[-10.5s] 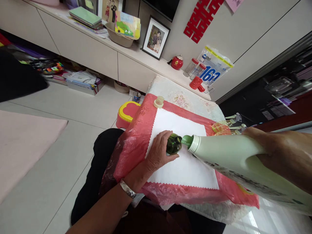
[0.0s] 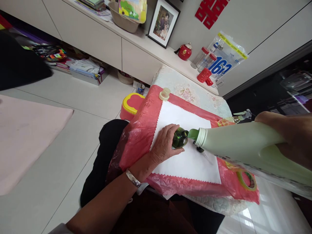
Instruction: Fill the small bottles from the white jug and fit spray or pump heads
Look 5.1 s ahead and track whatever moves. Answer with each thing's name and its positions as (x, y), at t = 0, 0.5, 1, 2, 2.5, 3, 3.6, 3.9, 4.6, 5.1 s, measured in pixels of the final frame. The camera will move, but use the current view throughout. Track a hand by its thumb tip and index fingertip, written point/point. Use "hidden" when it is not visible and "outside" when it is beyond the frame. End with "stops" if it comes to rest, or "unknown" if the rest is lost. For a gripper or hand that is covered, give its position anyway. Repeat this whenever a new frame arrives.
white detergent jug with green spout: hidden hidden (259, 142) (204, 113) (230, 120) stops
small dark green round bottle: (179, 138) (180, 138) (177, 137) (171, 136) (172, 135) (172, 136) (178, 141) (177, 142) (177, 141) (172, 141)
black pump head: (200, 149) (200, 149) (200, 149) (200, 149) (200, 149) (200, 149) (200, 145) (249, 153) (204, 131) (189, 133)
left hand: (183, 149)/(180, 126) (183, 149)/(180, 126) (179, 148)/(175, 125) (175, 142)/(168, 123) (176, 143)/(169, 124) (177, 144)/(169, 124) (182, 153)/(175, 128) (182, 153)/(176, 128) (181, 152)/(176, 129) (178, 147)/(173, 128)

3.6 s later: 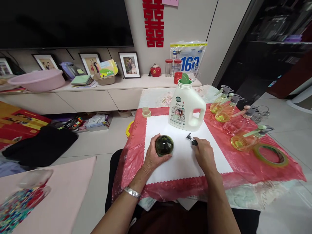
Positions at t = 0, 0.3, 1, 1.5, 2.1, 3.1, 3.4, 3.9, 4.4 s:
black pump head: (193, 140) (208, 129) (169, 129) (163, 135) (163, 137) (162, 137) (161, 138) (161, 137) (164, 135)
left hand: (171, 155)/(159, 135) (172, 155)/(160, 135) (171, 154)/(160, 135) (167, 151)/(158, 136) (164, 145)/(158, 137) (163, 140)/(161, 139) stops
right hand: (195, 145)/(193, 138) (205, 139)/(210, 126) (168, 136)/(168, 129) (164, 144)/(161, 137) (160, 145)/(162, 139) (164, 144)/(163, 132) (168, 141)/(165, 131) (165, 142)/(165, 129) (164, 144)/(167, 129)

